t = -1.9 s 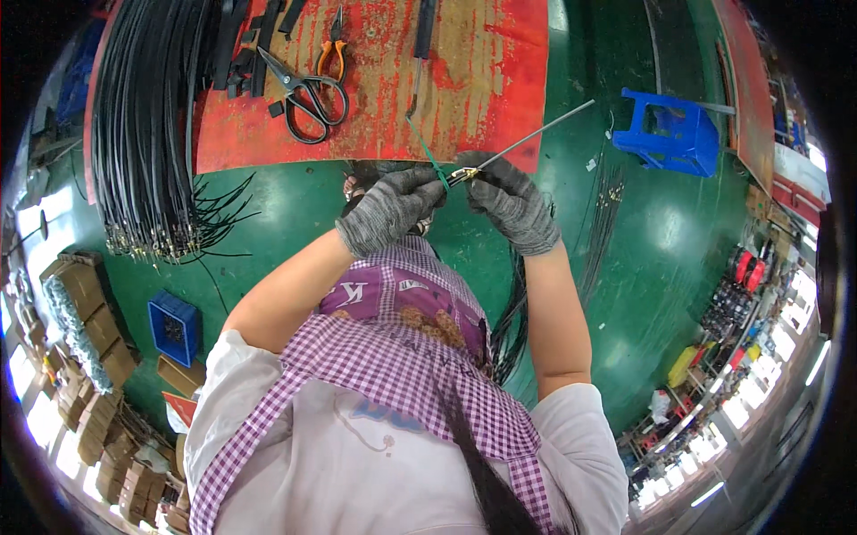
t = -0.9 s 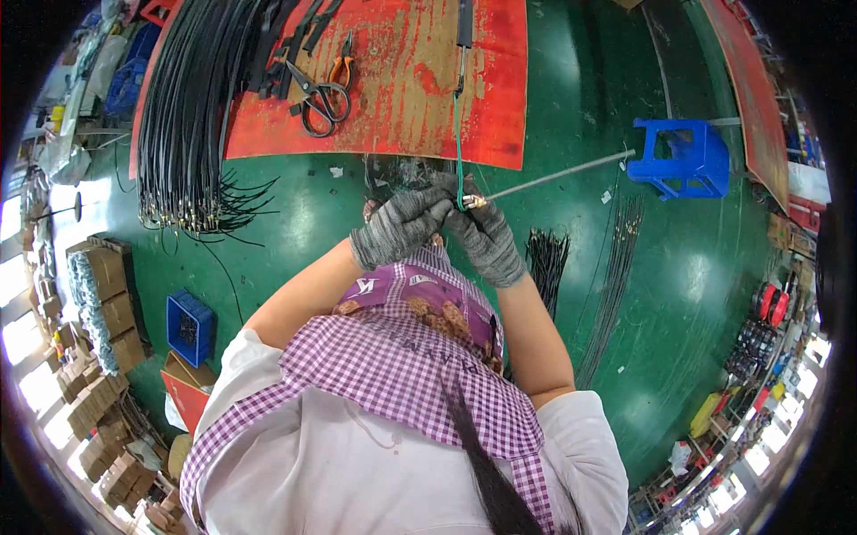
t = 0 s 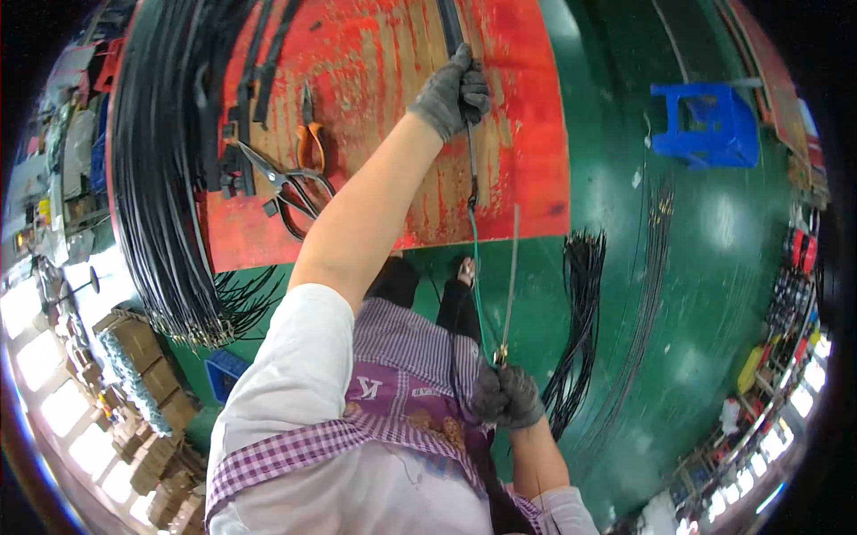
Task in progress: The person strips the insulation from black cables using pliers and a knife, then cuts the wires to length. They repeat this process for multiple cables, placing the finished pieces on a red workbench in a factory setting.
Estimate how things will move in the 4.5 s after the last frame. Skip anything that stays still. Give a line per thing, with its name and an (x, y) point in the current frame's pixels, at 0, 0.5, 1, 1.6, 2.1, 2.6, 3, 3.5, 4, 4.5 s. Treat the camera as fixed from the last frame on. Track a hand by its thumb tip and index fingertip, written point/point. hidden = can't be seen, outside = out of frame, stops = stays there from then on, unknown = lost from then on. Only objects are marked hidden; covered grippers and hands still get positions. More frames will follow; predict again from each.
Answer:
orange-handled pliers: (309, 130) (309, 130) (309, 130) (309, 130) (309, 130) (309, 130) (309, 130) (309, 130) (320, 123) (432, 166)
long black sleeve tube: (451, 27) (435, 34) (431, 34) (420, 36) (413, 34) (419, 26) (410, 10) (417, 25) (436, 27) (420, 20)
bunch of brass-tipped cables: (499, 358) (443, 254) (446, 251) (432, 211) (423, 216) (419, 204) (430, 214) (429, 252) (441, 225) (454, 198)
pull wire with green loop: (477, 274) (397, 225) (394, 227) (413, 165) (422, 132) (429, 110) hidden hidden hidden hidden
left hand: (464, 48)/(475, 72) (444, 51)/(442, 83) (442, 53)/(439, 84) (434, 47)/(430, 78) (428, 51)/(429, 81) (441, 47)/(445, 73) (435, 31)/(438, 56) (447, 72)/(455, 97) (460, 123)/(467, 125) (453, 109)/(455, 87)
right hand: (509, 364)/(496, 386) (454, 266)/(435, 283) (452, 261)/(436, 278) (440, 174)/(416, 184) (427, 132)/(414, 153) (433, 114)/(421, 130) (423, 116)/(424, 128) (430, 167)/(437, 171) (314, 128)/(342, 128) (446, 205)/(455, 182)

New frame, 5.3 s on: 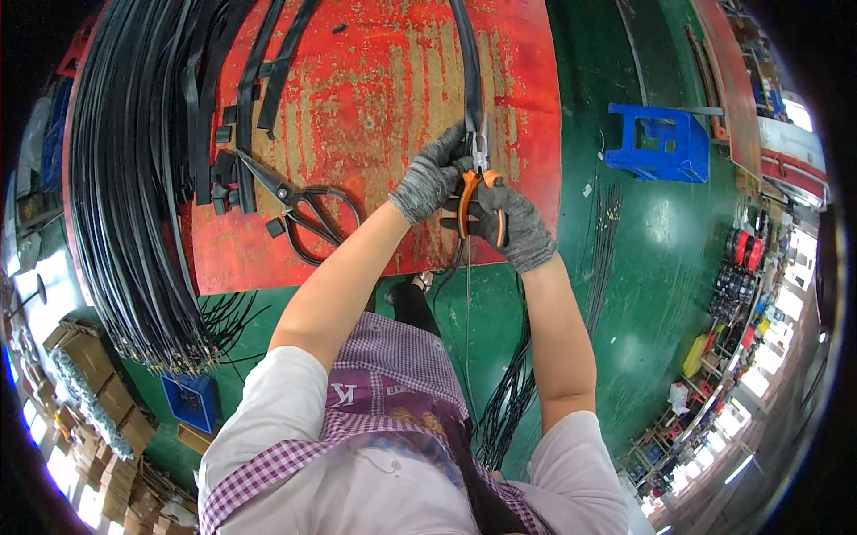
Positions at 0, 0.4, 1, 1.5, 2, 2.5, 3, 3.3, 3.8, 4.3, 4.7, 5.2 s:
orange-handled pliers: (481, 178) (465, 268) (474, 268) (473, 255) (473, 258) (471, 252) (453, 233) (454, 239) (460, 249) (457, 237) (467, 244) (458, 241)
long black sleeve tube: (470, 64) (443, 134) (469, 162) (468, 178) (468, 165) (469, 126) (461, 37) (472, 32) (480, 44) (472, 32) (488, 47) (470, 48)
bunch of brass-tipped cables: (462, 247) (436, 267) (442, 286) (437, 274) (449, 294) (451, 318) (422, 296) (432, 289) (405, 300) (432, 299) (416, 306) (416, 288)
left hand: (473, 163)/(465, 125) (441, 284)/(439, 260) (443, 308)/(426, 283) (453, 301)/(428, 278) (461, 310)/(454, 307) (464, 335)/(460, 339) (431, 340)/(437, 329) (442, 318)/(448, 311) (408, 358)/(414, 346) (449, 288)/(450, 294) (423, 360)/(425, 356) (421, 307)/(422, 303)
right hand: (492, 192)/(466, 182) (460, 278)/(462, 273) (465, 271)/(462, 276) (463, 250)/(461, 268) (465, 255)/(463, 273) (458, 253)/(457, 266) (445, 238)/(441, 241) (445, 248)/(446, 241) (453, 258)/(450, 259) (448, 244)/(445, 248) (454, 248)/(448, 258) (445, 251)/(446, 251)

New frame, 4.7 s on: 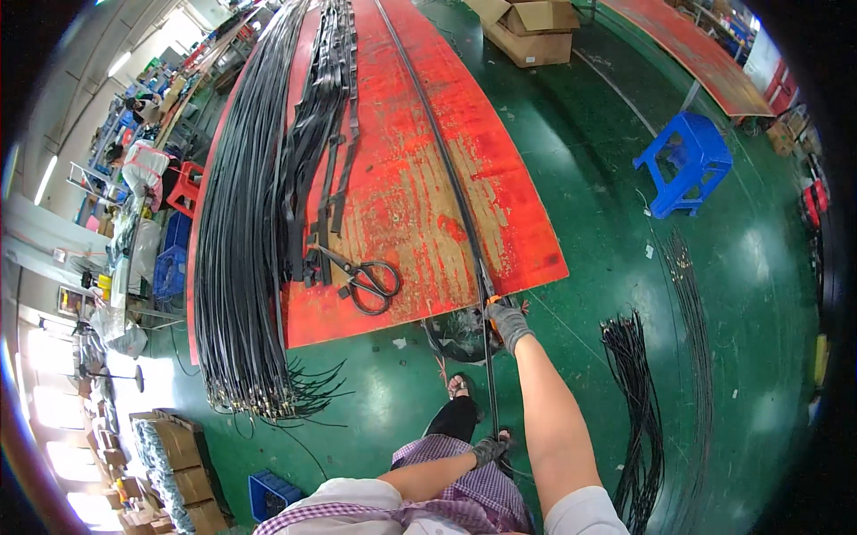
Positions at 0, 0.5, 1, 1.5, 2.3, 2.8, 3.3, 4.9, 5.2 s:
orange-handled pliers: (493, 298) (487, 300) (482, 294) (475, 289) (468, 287) (479, 293) (486, 296) stops
long black sleeve tube: (443, 150) (435, 156) (452, 170) (455, 171) (448, 181) (456, 185) (447, 169) (458, 191) (451, 197)
bunch of brass-tipped cables: (491, 395) (474, 361) (462, 381) (455, 341) (453, 374) (467, 376) (478, 360) (487, 339) (477, 304)
left hand: (505, 446)/(508, 443) (481, 378)/(483, 376) (472, 447)/(479, 436) (464, 366)/(468, 365) (474, 418)/(472, 415) (498, 425)/(499, 423) (486, 396)/(488, 389) (481, 372)/(485, 367) (453, 367)/(454, 363)
right hand: (485, 306)/(485, 318) (481, 313)/(483, 315) (465, 305)/(473, 313) (468, 315)/(470, 311) (463, 305)/(465, 309) (472, 307)/(474, 311) (481, 302)/(481, 312) stops

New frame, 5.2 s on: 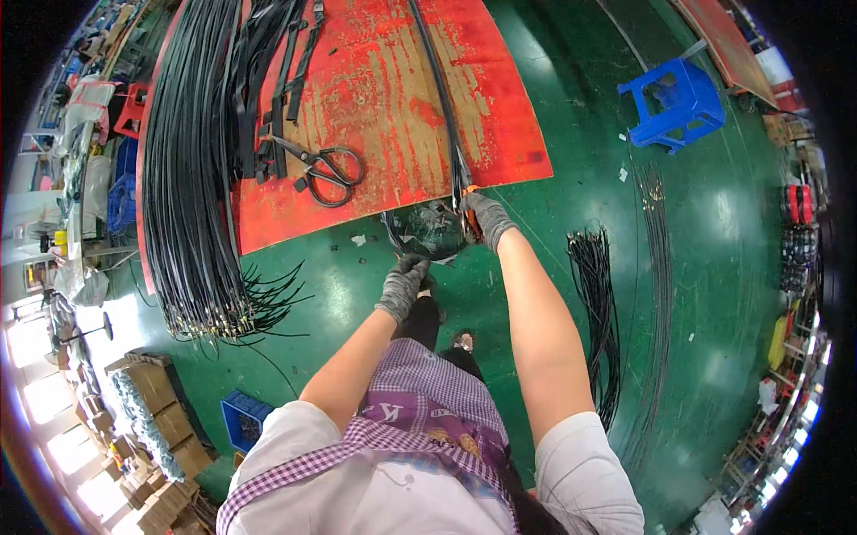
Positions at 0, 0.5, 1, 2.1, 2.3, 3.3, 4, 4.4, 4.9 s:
orange-handled pliers: (469, 190) (464, 177) (450, 141) (485, 126) (481, 136) (467, 143) (466, 150) (460, 147) (462, 144)
long black sleeve tube: (438, 78) (341, 27) outside outside outside outside outside outside outside
bunch of brass-tipped cables: (457, 201) (457, 201) (451, 160) (470, 135) (465, 142) (450, 153) (456, 160) (450, 157) (451, 153)
left hand: (426, 263)/(427, 259) (438, 178)/(433, 171) (440, 111)/(437, 132) (468, 131)/(465, 135) (460, 134)/(456, 139) (462, 157)/(460, 150) (467, 164)/(462, 159) (464, 165)/(465, 163) (454, 164)/(455, 161)
right hand: (464, 199)/(462, 206) (464, 185)/(463, 196) (446, 155)/(446, 162) (483, 148)/(484, 152) (479, 158)/(479, 161) (465, 162)/(464, 164) (457, 171)/(460, 171) (459, 160)/(463, 165) (456, 162)/(463, 162)

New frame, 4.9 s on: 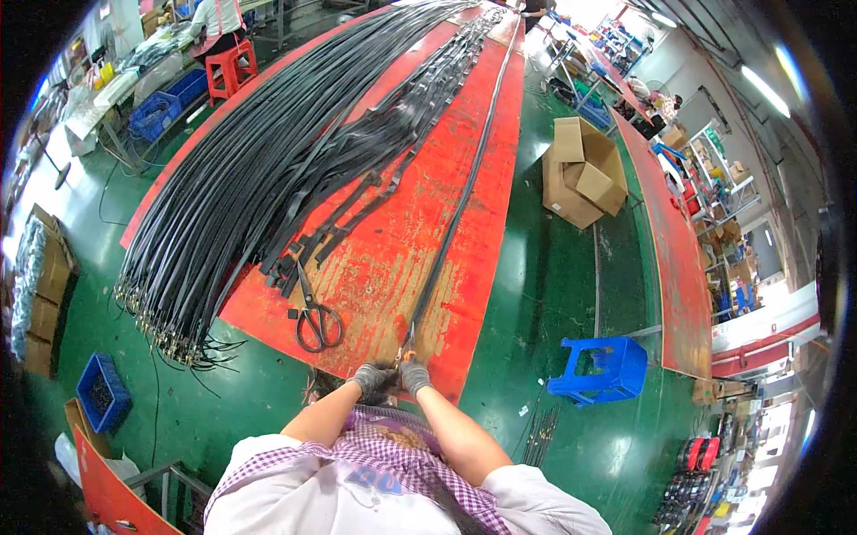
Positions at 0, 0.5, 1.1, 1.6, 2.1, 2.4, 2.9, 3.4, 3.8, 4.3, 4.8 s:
orange-handled pliers: (408, 354) (408, 354) (407, 354) (411, 356) (413, 346) (388, 291) (378, 285) stops
large black scissors: (312, 310) (312, 310) (312, 310) (312, 310) (312, 310) (312, 310) (315, 307) (390, 399) stops
long black sleeve tube: (467, 190) (466, 192) (463, 191) (469, 192) (441, 206) (429, 279) stops
bunch of brass-tipped cables: (398, 360) (396, 359) (396, 359) (398, 359) (394, 358) (397, 371) (404, 376) (384, 409) (377, 424) (376, 423) (378, 436)
left hand: (395, 371)/(397, 367) (397, 370)/(398, 367) (397, 370)/(396, 368) (398, 370)/(400, 367) (396, 373)/(396, 373) (392, 397)/(394, 395) (372, 438)/(375, 429) (365, 448)/(363, 438) (361, 448)/(362, 441) (366, 446)/(370, 444) (374, 446)/(377, 446)
right hand: (397, 364)/(401, 364) (402, 364)/(401, 366) (397, 364)/(397, 370) (400, 371)/(400, 369) (407, 354)/(408, 357) (378, 305)/(396, 298) (317, 337)/(332, 311) (381, 406)/(385, 408) (385, 399)/(386, 402) stops

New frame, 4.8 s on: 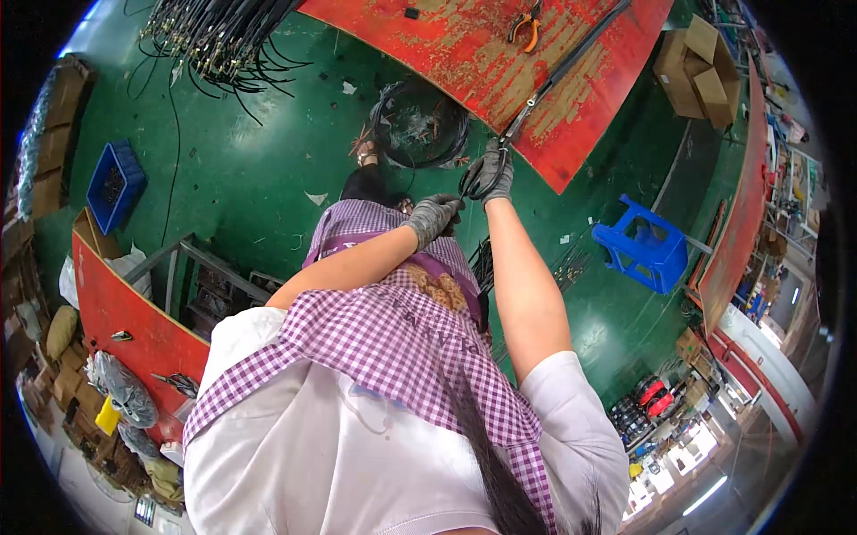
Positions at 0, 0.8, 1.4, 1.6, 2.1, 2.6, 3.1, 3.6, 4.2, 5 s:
large black scissors: (501, 150) (496, 141) (498, 145) (499, 141) (503, 141) (500, 143) (498, 140) (500, 136) (499, 138) (507, 128)
bunch of brass-tipped cables: (469, 191) (457, 187) (467, 183) (464, 184) (465, 184) (464, 180) (461, 181) (461, 179) (462, 176) (469, 169)
left hand: (461, 203)/(463, 205) (451, 201)/(455, 199) (462, 190)/(462, 192) (460, 187)/(461, 192) (459, 188)/(461, 192) (453, 188)/(453, 191) (456, 184)/(457, 188) (460, 185)/(459, 189) (455, 187)/(456, 187) (458, 179)/(459, 178)
right hand: (491, 142)/(486, 151) (482, 135)/(474, 148) (494, 137)/(482, 145) (495, 136)/(484, 146) (493, 133)/(484, 146) (495, 141)/(481, 138) (491, 133)/(478, 147) (497, 130)/(486, 142) (493, 132)/(484, 146) (500, 125)/(492, 131)

